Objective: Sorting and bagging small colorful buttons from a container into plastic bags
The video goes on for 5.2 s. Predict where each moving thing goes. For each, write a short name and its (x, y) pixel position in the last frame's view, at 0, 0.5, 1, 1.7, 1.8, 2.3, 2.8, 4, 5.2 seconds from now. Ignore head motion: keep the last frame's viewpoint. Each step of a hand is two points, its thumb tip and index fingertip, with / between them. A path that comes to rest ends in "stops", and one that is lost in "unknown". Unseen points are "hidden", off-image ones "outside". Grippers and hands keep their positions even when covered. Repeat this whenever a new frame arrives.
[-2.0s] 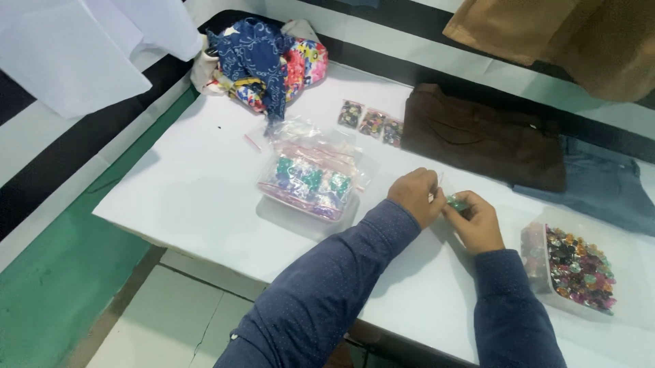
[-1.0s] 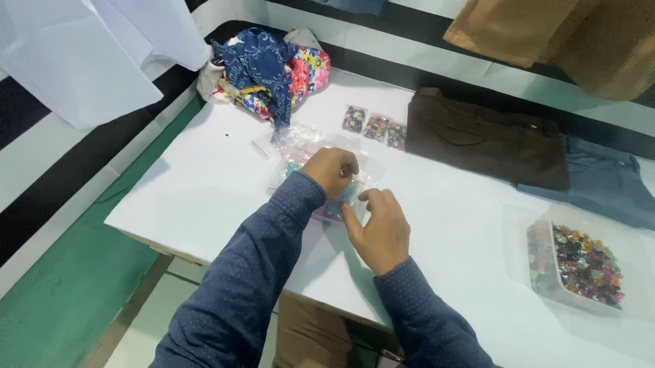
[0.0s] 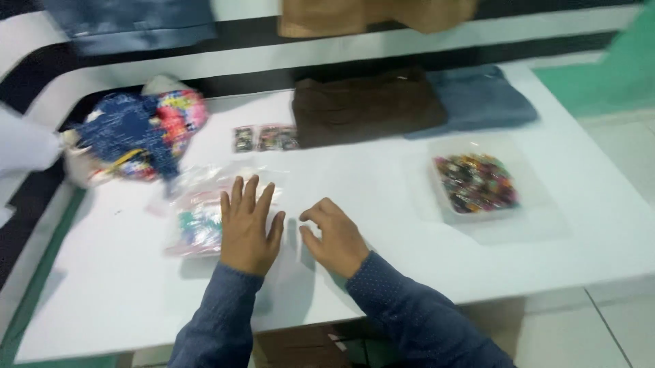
left hand: (282, 214)/(273, 186) (425, 201)/(435, 184) (451, 162)/(455, 142) (454, 171)/(462, 148) (455, 174)/(463, 157) (474, 181)/(474, 170) (478, 167)/(473, 170) (485, 170)/(476, 171) (452, 157)/(470, 151)
right hand: (302, 229)/(301, 221) (453, 199)/(450, 187) (485, 172)/(486, 158) (492, 172)/(484, 154) (471, 179)/(468, 159) (541, 153)/(531, 132) (566, 146)/(567, 123) (546, 151)/(549, 130) (479, 177)/(471, 173)

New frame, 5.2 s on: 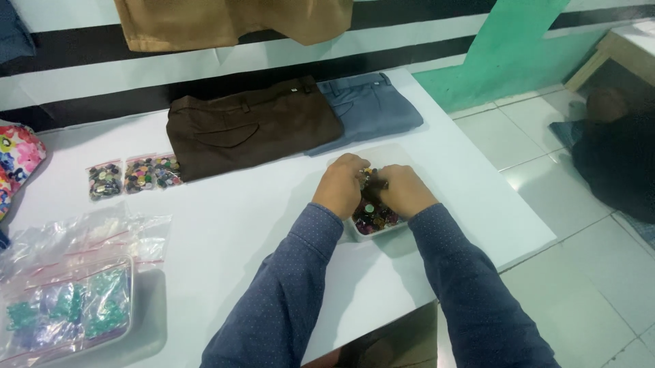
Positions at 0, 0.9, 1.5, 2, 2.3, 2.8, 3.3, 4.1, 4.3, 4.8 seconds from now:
teal button: hidden hidden hidden hidden hidden hidden (378, 184) (258, 179) hidden hidden
left hand: (351, 173)/(367, 164) (360, 169)/(369, 160) (366, 178)/(372, 170) (366, 180)/(370, 172) (365, 180)/(370, 174) (364, 178)/(370, 172) (369, 177)/(376, 170) (253, 187)/(253, 175) (223, 211)/(226, 201) (226, 213)/(229, 206)
right hand: (380, 188)/(372, 184) (379, 174)/(378, 166) (397, 180)/(393, 171) (388, 176)/(380, 161) (400, 201)/(397, 192) (387, 184)/(384, 177) (384, 179)/(380, 174) (255, 180)/(260, 178) (237, 203)/(237, 199) (237, 208)/(237, 205)

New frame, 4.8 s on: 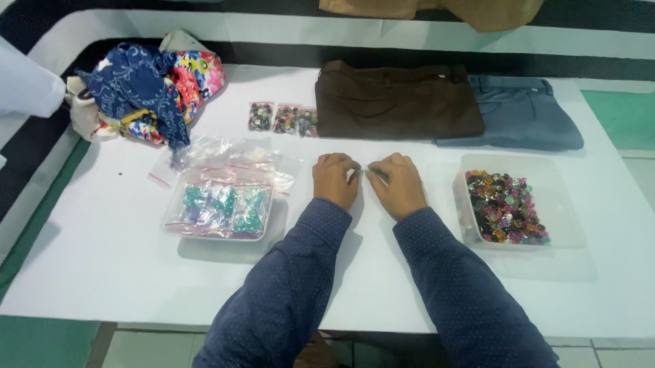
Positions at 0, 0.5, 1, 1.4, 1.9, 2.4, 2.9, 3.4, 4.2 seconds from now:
teal button: hidden hidden (368, 167) (370, 170) (375, 171) (380, 173) stops
left hand: (354, 174)/(358, 169) (357, 175)/(358, 169) (359, 174)/(358, 168) (360, 175)/(358, 167) (359, 177)/(357, 171) (385, 175)/(383, 162) (491, 193)/(507, 194) (519, 192)/(536, 196) (491, 167)/(525, 157)
right hand: (370, 173)/(370, 170) (374, 173)/(370, 169) (371, 170)/(366, 163) (369, 176)/(369, 165) (369, 179)/(371, 167) (406, 186)/(406, 169) (524, 224)/(523, 222) (544, 206)/(530, 197) (526, 183)/(520, 174)

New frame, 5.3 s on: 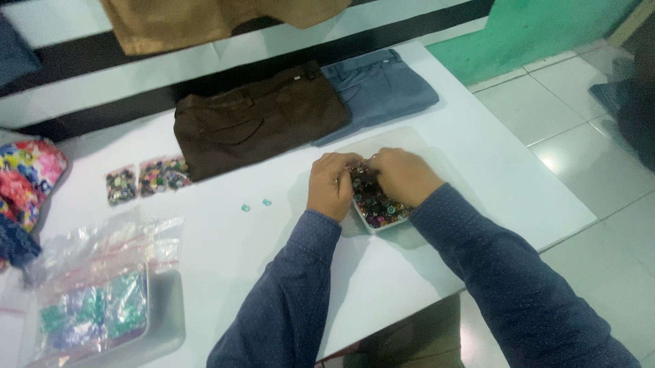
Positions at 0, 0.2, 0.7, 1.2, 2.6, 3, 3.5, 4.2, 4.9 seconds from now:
teal button: hidden hidden hidden hidden hidden hidden (313, 184) (253, 220) (249, 217)
teal button: hidden hidden hidden hidden hidden hidden (317, 183) (251, 223) (260, 216)
left hand: (343, 165)/(362, 159) (342, 168)/(362, 160) (376, 175)/(380, 156) (373, 173)/(376, 163) (371, 171)/(375, 160) (374, 169)/(374, 157) (310, 191)/(310, 180) (252, 228)/(251, 220) (248, 226)/(246, 215)
right hand: (382, 172)/(373, 171) (392, 160)/(380, 147) (378, 166)/(376, 140) (402, 211)/(409, 197) (387, 178)/(380, 163) (383, 170)/(379, 162) (312, 193)/(312, 176) (256, 224)/(245, 222) (261, 219)/(252, 214)

